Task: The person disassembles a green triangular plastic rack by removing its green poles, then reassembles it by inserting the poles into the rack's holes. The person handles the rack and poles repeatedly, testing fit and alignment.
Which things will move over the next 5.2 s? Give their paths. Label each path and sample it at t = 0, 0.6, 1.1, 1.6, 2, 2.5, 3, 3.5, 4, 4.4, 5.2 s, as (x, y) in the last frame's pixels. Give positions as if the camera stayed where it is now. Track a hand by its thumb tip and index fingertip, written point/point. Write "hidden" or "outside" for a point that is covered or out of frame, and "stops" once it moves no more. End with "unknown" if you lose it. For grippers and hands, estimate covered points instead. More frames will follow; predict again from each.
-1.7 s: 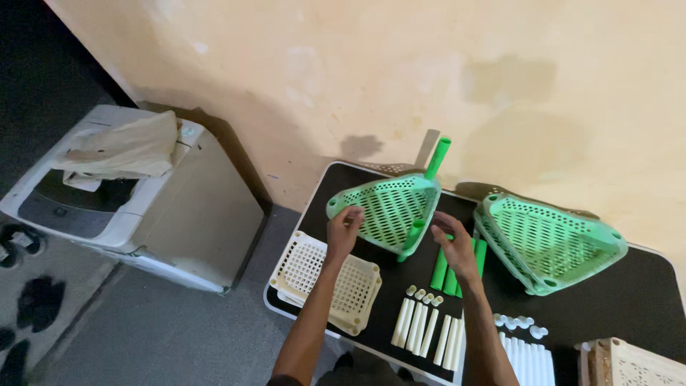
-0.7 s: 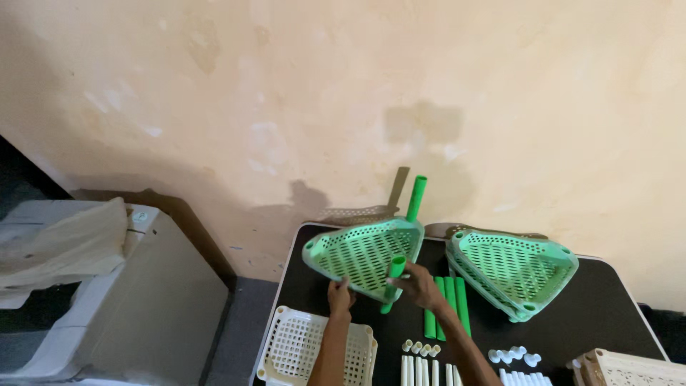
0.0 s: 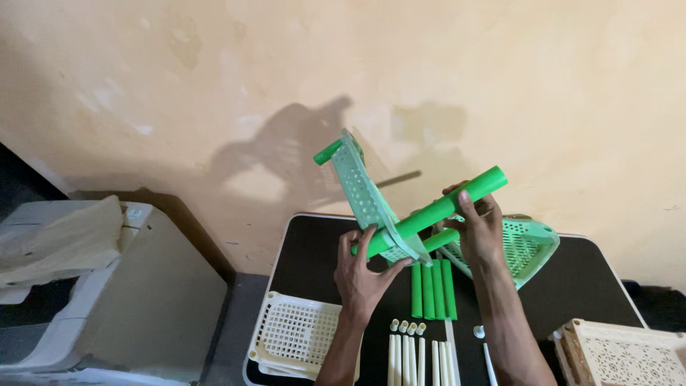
green triangular rack tray: (370, 202) (391, 210) (405, 214) (398, 207) (377, 212) (364, 231) (331, 252) stops
green plastic pole: (450, 204) (468, 234) (474, 263) (491, 261) (521, 283) (448, 250) (394, 264) (392, 273) (426, 233) (434, 255) (447, 247)
green plastic pole: (439, 240) (442, 272) (434, 294) (445, 266) (472, 194) (446, 224) (389, 248) (387, 261) (390, 252) stops
left hand: (405, 259)/(370, 227) (406, 264)/(387, 233) (422, 278)/(409, 238) (400, 259)/(376, 231) (331, 253)/(316, 241) (324, 259)/(312, 251) (305, 272)/(297, 269) (306, 277)/(287, 273) (376, 246)/(382, 259) (405, 230)/(416, 237) (431, 270)/(455, 272)
right hand: (461, 192)/(453, 190) (435, 254)/(435, 222) (418, 268)/(423, 241) (439, 257)/(446, 233) (510, 252)/(517, 232) (434, 256)/(440, 238) (381, 266)/(387, 253) (382, 277)/(384, 263) (409, 227)/(410, 206) (407, 253)/(400, 226) (448, 245)/(447, 221)

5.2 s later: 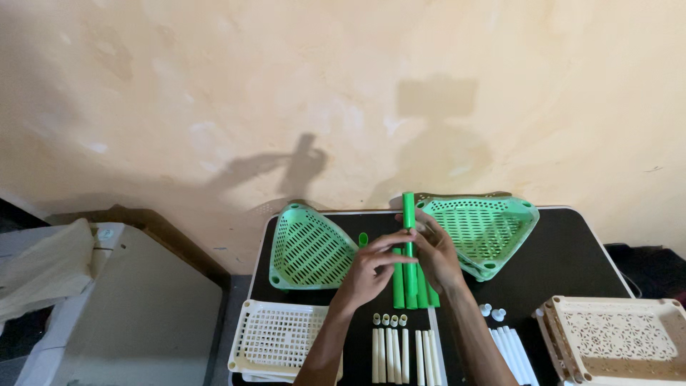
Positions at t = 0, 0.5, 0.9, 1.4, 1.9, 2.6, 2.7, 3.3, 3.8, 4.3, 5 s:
green triangular rack tray: (310, 251) (310, 251) (310, 251) (310, 251) (310, 251) (310, 251) (310, 251) (308, 245) (308, 243) (294, 208) (321, 206)
green plastic pole: (409, 236) (412, 242) (419, 270) (421, 276) stops
green plastic pole: (363, 242) (363, 242) (363, 242) (363, 242) (363, 242) (363, 242) (363, 242) (368, 242) (368, 236) (376, 169) (394, 239)
left hand: (396, 262)/(416, 263) (409, 264)/(406, 253) (418, 284)/(415, 275) (422, 288)/(416, 281) (424, 293)/(416, 283) (419, 242)/(420, 233) (396, 235)/(397, 226) (285, 256)/(265, 247) (282, 258)/(269, 252) (243, 207)/(234, 199) (363, 258)/(357, 221)
right hand: (412, 233)/(410, 208) (412, 236)/(415, 218) (421, 277)/(425, 268) (422, 285)/(426, 270) (423, 289)/(428, 277) (432, 239)/(429, 230) (417, 228)/(415, 218) (328, 274)/(331, 262) (344, 274)/(340, 271) (328, 240)/(330, 226) (366, 203)/(364, 205)

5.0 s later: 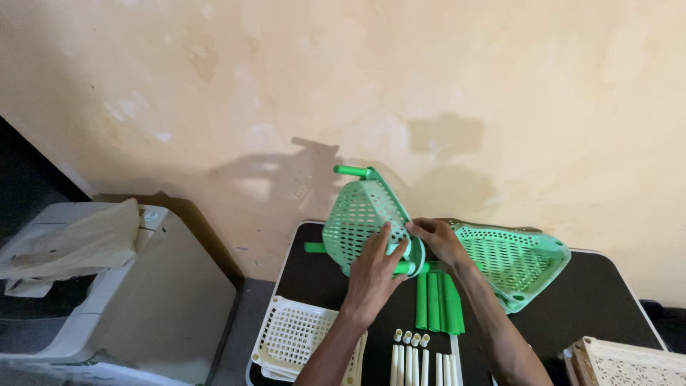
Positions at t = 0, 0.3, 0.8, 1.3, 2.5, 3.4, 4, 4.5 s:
green triangular rack tray: (367, 223) (394, 255) (399, 316) (423, 256) (406, 239) (410, 237) (374, 246) (352, 273)
green plastic pole: (434, 265) (467, 263) (476, 266) (502, 270) (568, 274) (517, 290) (449, 269) (407, 293)
left hand: (404, 278)/(404, 241) (402, 276)/(402, 259) (410, 269)/(408, 231) (440, 287)/(443, 229) (396, 266)/(380, 216) (341, 259)/(308, 230) (337, 267)/(312, 249) (319, 286)/(294, 269)
right hand: (410, 226)/(406, 229) (406, 243)/(407, 233) (418, 279)/(420, 247) (439, 273)/(446, 241) (501, 257)/(527, 249) (500, 252)/(499, 253) (436, 259)/(440, 268) (399, 281)/(405, 287)

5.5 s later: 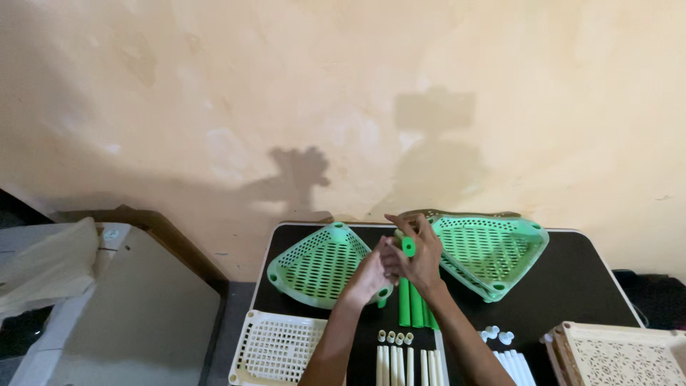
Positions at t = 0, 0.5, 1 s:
green plastic pole: (405, 243) (396, 232) (425, 265)
left hand: (383, 240)/(395, 253) (405, 245)/(396, 228) (418, 276)/(423, 275)
right hand: (390, 240)/(389, 216) (428, 260)/(424, 242) (433, 261)/(422, 254)

